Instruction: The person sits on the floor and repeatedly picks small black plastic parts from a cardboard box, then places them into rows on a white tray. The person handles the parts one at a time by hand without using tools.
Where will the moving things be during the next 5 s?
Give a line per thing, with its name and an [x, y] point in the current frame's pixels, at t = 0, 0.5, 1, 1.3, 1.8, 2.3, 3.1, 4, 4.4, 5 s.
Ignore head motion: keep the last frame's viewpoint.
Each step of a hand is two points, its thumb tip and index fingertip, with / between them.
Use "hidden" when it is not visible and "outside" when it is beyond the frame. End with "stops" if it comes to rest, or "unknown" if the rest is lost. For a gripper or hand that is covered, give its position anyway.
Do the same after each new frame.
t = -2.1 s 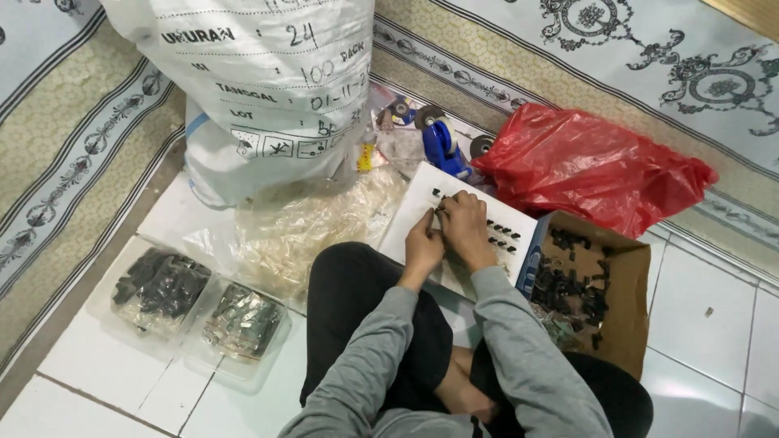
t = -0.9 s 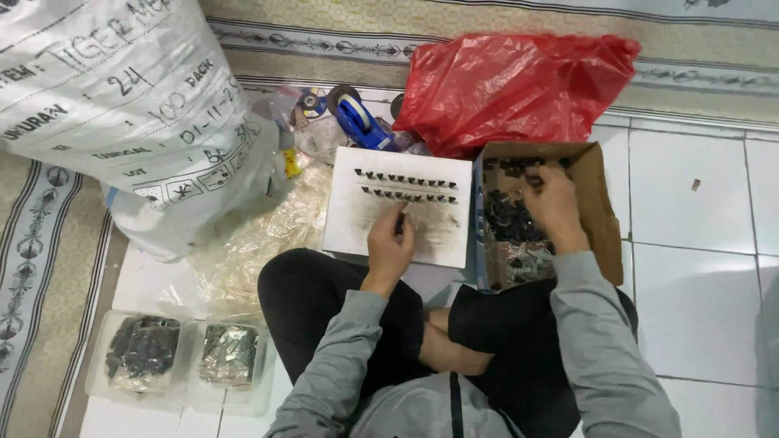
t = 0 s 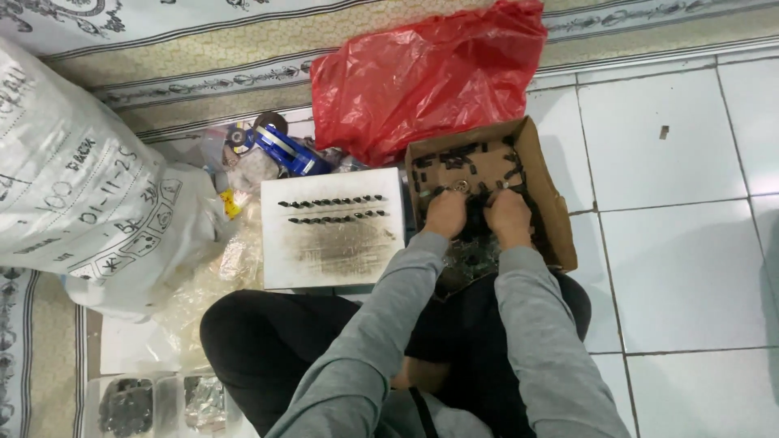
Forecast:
small black plastic part: hidden hidden hidden [456, 184] [350, 260] [327, 283] [328, 283] [278, 228] [276, 220] [283, 217]
left hand: [458, 203]/[459, 212] [461, 195]/[461, 202] [467, 200]/[467, 208] [460, 183]/[459, 185] [342, 265]/[349, 255] [319, 282]/[327, 272] [320, 287]/[324, 283] [252, 259]/[252, 239] [265, 244]/[260, 222] [280, 235]/[279, 217]
right hand: [490, 207]/[492, 208] [476, 207]/[475, 199] [482, 210]/[481, 209] [493, 205]/[489, 187] [379, 253]/[377, 250] [322, 291]/[321, 288] [326, 287]/[324, 286] [277, 233]/[277, 226] [281, 222]/[282, 215] [282, 225]/[277, 214]

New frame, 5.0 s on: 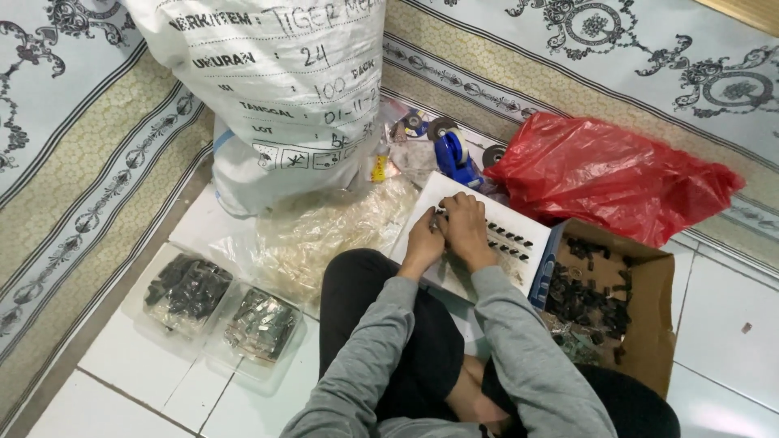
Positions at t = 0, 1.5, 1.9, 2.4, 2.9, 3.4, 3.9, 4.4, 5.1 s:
left hand: [431, 225]/[431, 209] [560, 292]/[558, 293] [577, 301]/[573, 295] [566, 303]/[563, 303] [567, 305]/[562, 299] [565, 299]/[560, 293] [550, 296]/[548, 298] [549, 296]/[542, 297] [588, 306]/[582, 300]
right hand: [440, 219]/[443, 207] [574, 312]/[575, 303] [577, 296]/[575, 293] [568, 309]/[565, 304] [570, 309]/[565, 309] [608, 328]/[604, 328] [605, 314]/[607, 307] [597, 316]/[593, 311] [586, 307]/[579, 309]

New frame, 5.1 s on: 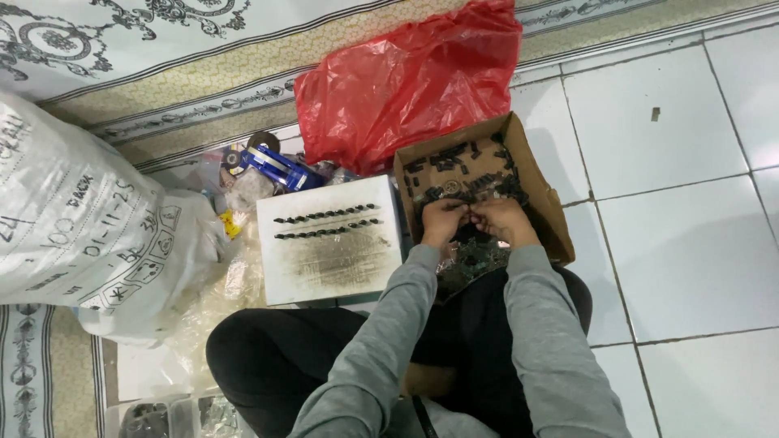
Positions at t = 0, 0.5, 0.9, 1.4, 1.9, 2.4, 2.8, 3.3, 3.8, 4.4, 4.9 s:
small black plastic part: [466, 211] [467, 214] [400, 259] [359, 290] [358, 295] [362, 299] [371, 255] [370, 234] [369, 237] [368, 227] [368, 227]
left hand: [467, 206]/[463, 202] [468, 208]/[466, 212] [403, 263]/[404, 254] [354, 297]/[356, 283] [350, 300]/[353, 288] [359, 304]/[362, 293] [359, 273]/[362, 258] [367, 263]/[365, 241] [366, 260]/[363, 238] [432, 240]/[437, 231] [457, 190]/[458, 197]
right hand: [471, 205]/[472, 209] [482, 205]/[492, 210] [480, 215]/[481, 220] [374, 284]/[373, 282] [362, 294]/[362, 294] [363, 298]/[361, 298] [375, 257]/[377, 253] [379, 236]/[376, 230] [379, 238]/[372, 228] [504, 204]/[501, 193] [493, 192]/[489, 188]

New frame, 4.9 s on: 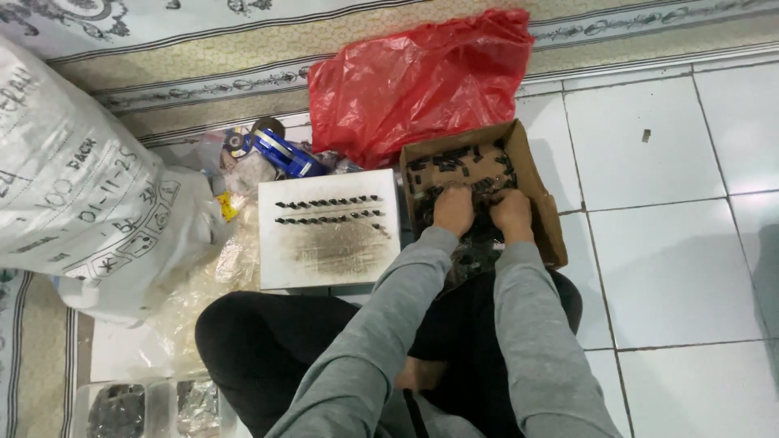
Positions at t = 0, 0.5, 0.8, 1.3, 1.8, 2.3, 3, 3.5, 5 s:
small black plastic part: hidden hidden hidden hidden [444, 215] [346, 288] [350, 299] [370, 246] [364, 218]
left hand: [463, 200]/[464, 207] [476, 192]/[479, 192] [475, 194]/[481, 194] [481, 199]/[481, 204] [441, 217]/[445, 217] [338, 297]/[341, 283] [343, 306]/[345, 296] [355, 267]/[353, 248] [429, 216]/[432, 208]
right hand: [496, 205]/[492, 201] [498, 194]/[489, 200] [499, 199]/[492, 210] [485, 207]/[489, 202] [493, 208]/[494, 210] [364, 288]/[362, 287] [348, 308]/[347, 306] [367, 249]/[369, 243] [454, 202]/[457, 192]

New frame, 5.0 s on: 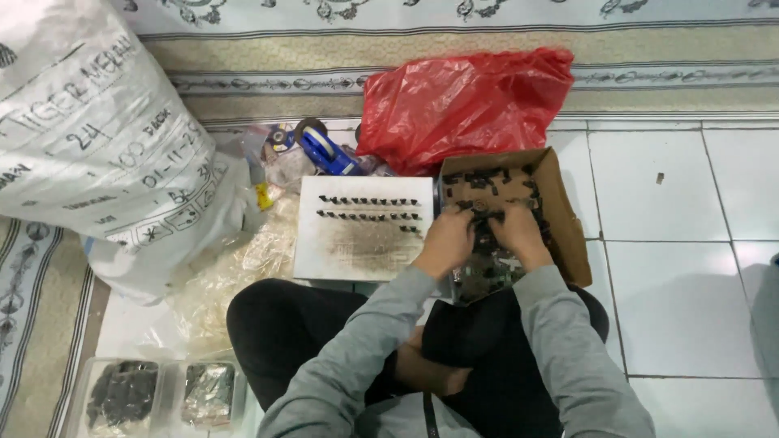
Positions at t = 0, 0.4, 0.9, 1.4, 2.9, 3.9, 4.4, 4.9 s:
small black plastic part: hidden hidden hidden hidden [412, 258] [406, 274] [398, 264] [389, 234]
left hand: [470, 226]/[473, 220] [478, 184]/[478, 183] [483, 183]/[482, 183] [502, 192]/[501, 193] [403, 261]/[407, 254] [397, 281]/[400, 274] [382, 272]/[383, 265] [372, 257]/[370, 239]
right hand: [487, 218]/[490, 210] [496, 212]/[498, 207] [495, 205]/[501, 200] [505, 200]/[508, 199] [431, 263]/[424, 265] [404, 279]/[404, 279] [400, 265]/[396, 265] [386, 239]/[386, 234]

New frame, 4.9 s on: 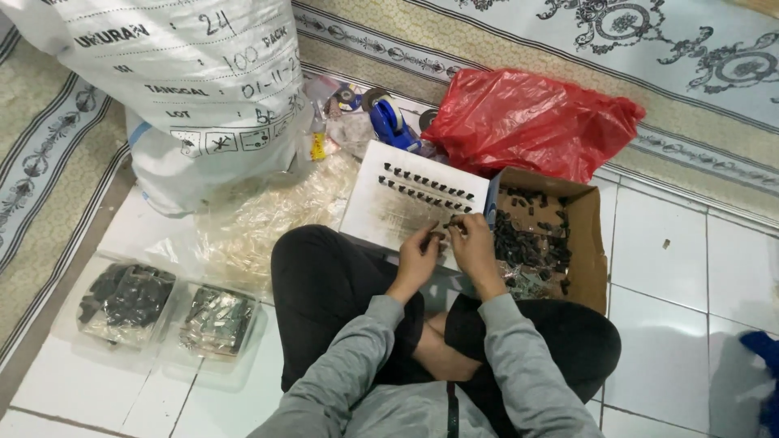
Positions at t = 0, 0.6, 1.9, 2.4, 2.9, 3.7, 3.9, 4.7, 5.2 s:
small black plastic part: [447, 224] [442, 210] [462, 213] stops
left hand: [439, 238]/[440, 222] [443, 237]/[438, 215] [533, 250]/[533, 252] [536, 241]/[534, 241] [533, 241]/[534, 242] [534, 233]/[533, 229] [537, 242]/[542, 244] [534, 247]/[533, 252] [520, 245]/[518, 239]
right hand: [451, 227]/[452, 222] [446, 218]/[449, 215] [557, 263]/[556, 256] [558, 254]/[552, 248] [559, 253]/[551, 249] [549, 250]/[546, 251] [542, 253]/[538, 247] [548, 248]/[544, 244] [570, 253]/[567, 249]

